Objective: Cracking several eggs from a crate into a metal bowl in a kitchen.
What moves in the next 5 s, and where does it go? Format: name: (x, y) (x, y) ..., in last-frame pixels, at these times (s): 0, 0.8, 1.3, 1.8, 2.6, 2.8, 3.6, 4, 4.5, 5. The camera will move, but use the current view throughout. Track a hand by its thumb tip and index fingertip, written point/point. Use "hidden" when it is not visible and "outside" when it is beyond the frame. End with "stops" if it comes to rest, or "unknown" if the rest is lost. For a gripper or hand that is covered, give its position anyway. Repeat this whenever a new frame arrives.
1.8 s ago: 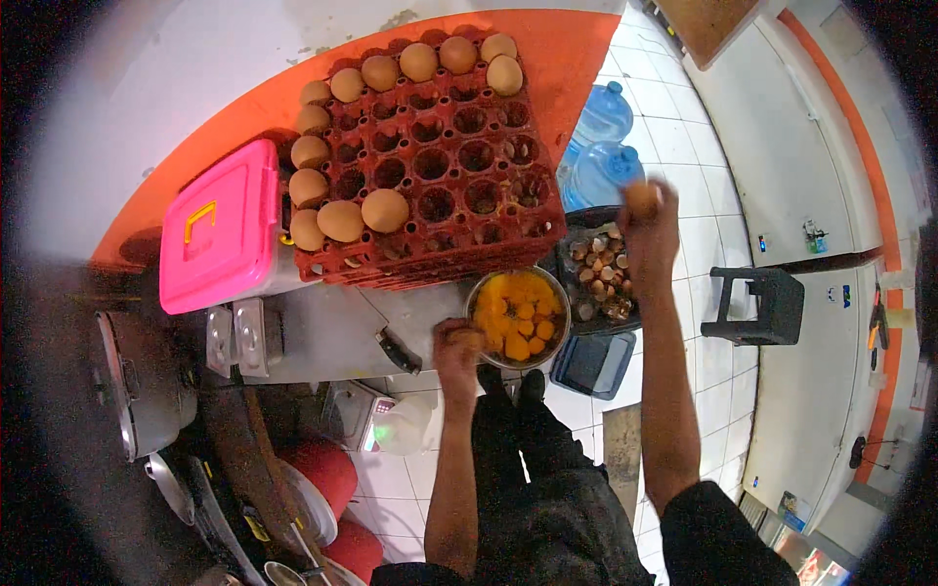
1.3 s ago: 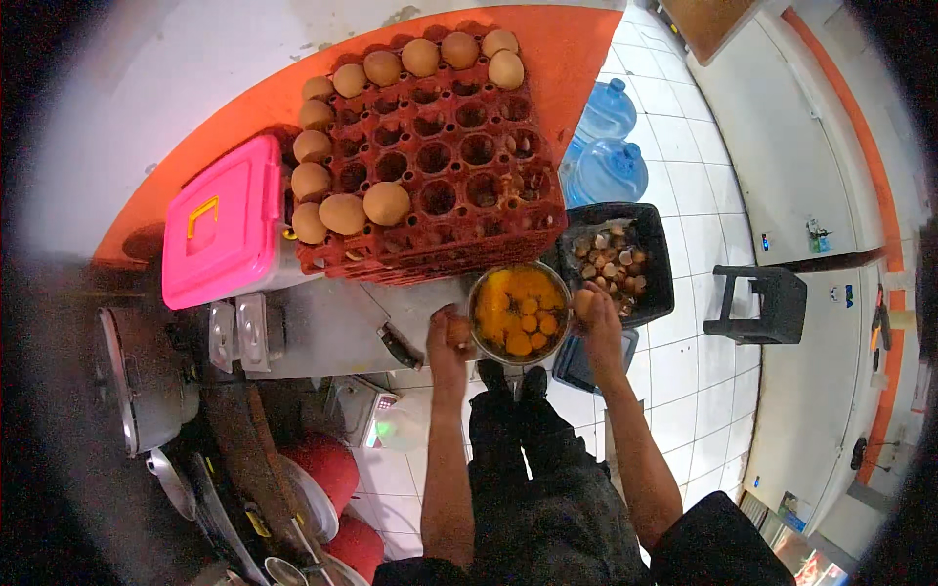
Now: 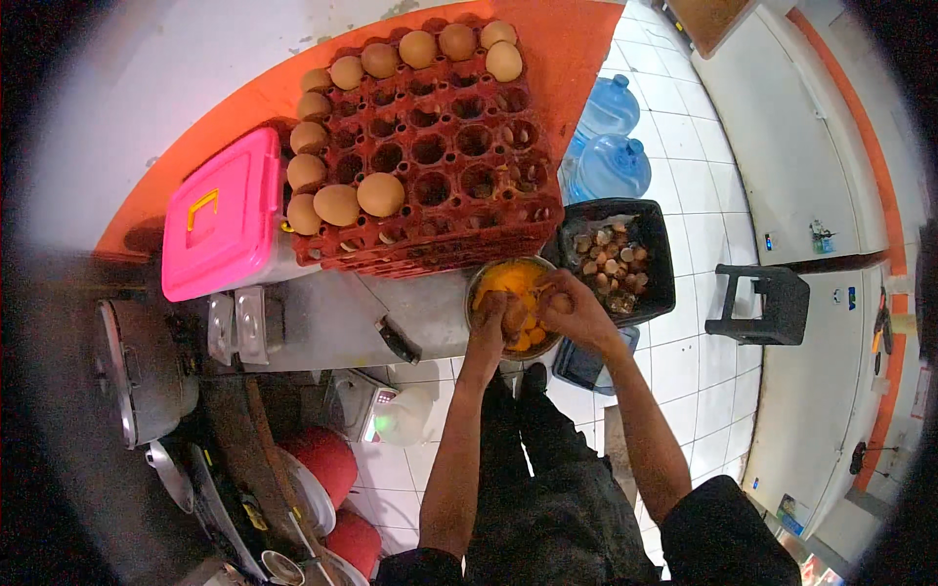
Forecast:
brown egg: (511, 314) (499, 312) (487, 305) (583, 284) (499, 331) (497, 332) (518, 322) (508, 320) (499, 326) (500, 328)
brown egg: (557, 303) (532, 303) (519, 300) (617, 269) hidden hidden hidden hidden hidden hidden
brown egg: (380, 193) (380, 193) (380, 193) (380, 193) (397, 179) (608, 220) (555, 306) (565, 310) (539, 312) (533, 315)
left hand: (499, 291)/(508, 283) (518, 304)/(509, 286) (508, 308)/(507, 285) (601, 292)/(591, 269) (487, 309)/(504, 308) (480, 314)/(494, 312) (514, 306)/(516, 300) (508, 303)/(509, 294) (528, 323)/(516, 300) (522, 325)/(511, 297)
right hand: (546, 294)/(546, 278) (526, 309)/(532, 285) (528, 304)/(530, 278) (630, 261)/(631, 243) (411, 206)/(390, 163) (600, 218)/(597, 180) (556, 302)/(555, 285) (556, 301)/(560, 283) (543, 322)/(535, 294) (539, 322)/(534, 294)

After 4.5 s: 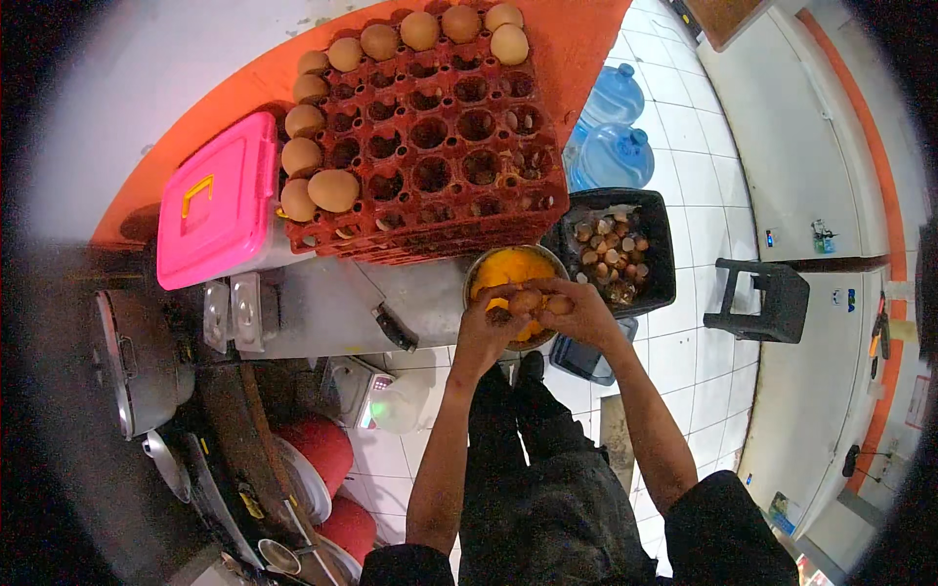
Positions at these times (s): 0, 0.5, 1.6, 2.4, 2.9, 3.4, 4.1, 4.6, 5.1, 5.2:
brown egg: (498, 315) (499, 318) (549, 303) (511, 312) (505, 306) (490, 321) (501, 316) (499, 312) (495, 318) (494, 319)
brown egg: (334, 190) (334, 190) (334, 190) (571, 295) (551, 291) (525, 306) (521, 303) (522, 300) (620, 269) (648, 260)
left hand: (528, 313)/(516, 289) (522, 315)/(511, 286) (526, 280)/(546, 268) (500, 295)/(515, 290) (500, 293)/(507, 289) (518, 313)/(512, 291) (521, 316)/(507, 288) (513, 311)/(505, 282) (598, 295)/(584, 258) (618, 295)/(599, 257)
right hand: (543, 313)/(536, 284) (539, 312)/(535, 284) (545, 277)/(550, 246) (579, 289)/(579, 265) (560, 286)/(555, 265) (536, 298)/(531, 288) (528, 320)/(524, 283) (529, 312)/(520, 277) (611, 280)/(616, 233) (646, 261)/(657, 207)

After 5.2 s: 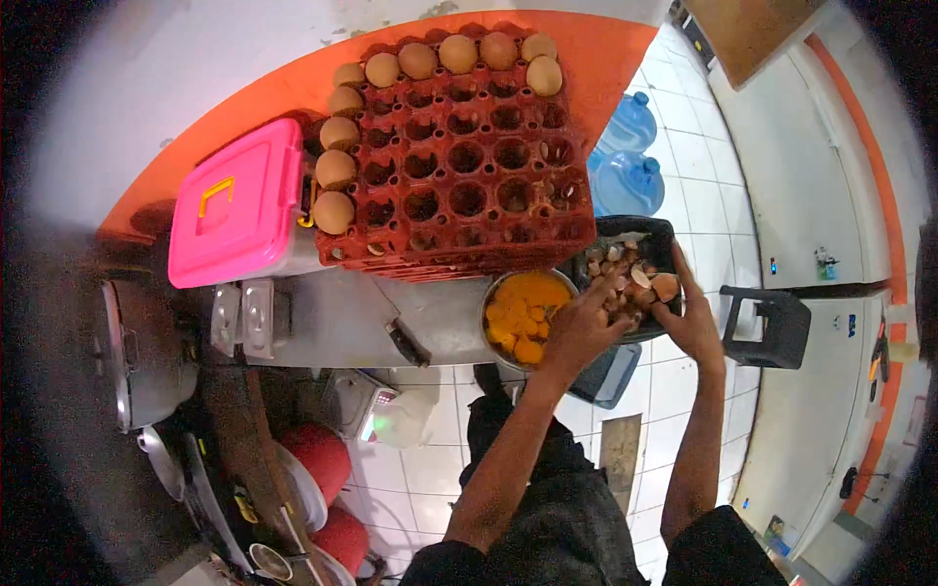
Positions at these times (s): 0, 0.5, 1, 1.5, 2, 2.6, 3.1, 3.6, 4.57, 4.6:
brown egg: (512, 339) (507, 344) (539, 324) (513, 331) (502, 336) (508, 333) (476, 310) (481, 340) (491, 392) (488, 393)
light brown egg: (544, 76) (548, 76) (566, 314) (550, 318) (531, 324) (530, 323) (559, 289) (640, 282) hidden hidden
left hand: (633, 320)/(617, 283) (499, 335)/(503, 323) (533, 322)/(530, 309) (508, 322)/(508, 309) (529, 334)/(518, 312) (522, 333)/(519, 304) (507, 300)/(499, 286) (624, 304)/(613, 301) (479, 375)/(494, 368) (477, 376)/(492, 369)
right hand: (662, 288)/(675, 236) (548, 87)/(535, 55) (569, 310)/(584, 286) (563, 314)/(557, 300) (535, 326)/(533, 309) (544, 331)/(535, 305) (575, 299)/(568, 273) (675, 285)/(679, 264) (354, 207)/(317, 169) (359, 202)/(321, 167)

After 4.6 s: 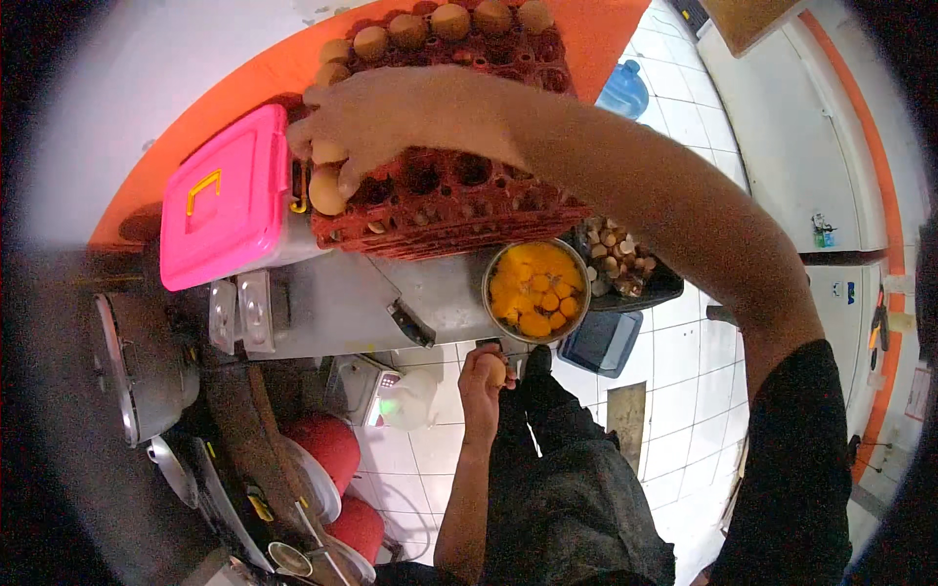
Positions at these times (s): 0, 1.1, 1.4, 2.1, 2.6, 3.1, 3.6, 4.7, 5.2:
brown egg: (494, 371) (535, 306) (525, 307) (517, 319) (515, 319) (512, 302) (506, 298) (507, 317) (530, 303)
brown egg: (328, 149) (560, 305) (569, 292) (543, 309) (538, 309) (541, 289) (613, 260) hidden hidden
brown egg: (327, 190) (327, 190) (327, 190) (327, 190) (327, 190) (327, 190) (327, 190) (642, 271) (577, 295)
left hand: (482, 354)/(495, 346) (531, 295)/(527, 283) (520, 288)/(523, 281) (544, 311)/(533, 295) (541, 319)/(526, 295) (528, 297)/(526, 278) (536, 285)/(521, 259) (506, 308)/(502, 293) (528, 291)/(525, 281)
right hand: (349, 183)/(307, 151) (583, 299)/(577, 277) (561, 296)/(567, 274) (559, 287)/(550, 283) (544, 320)/(540, 294) (557, 294)/(544, 263) (601, 276)/(602, 244) (647, 273)/(660, 241) (577, 294)/(582, 271)

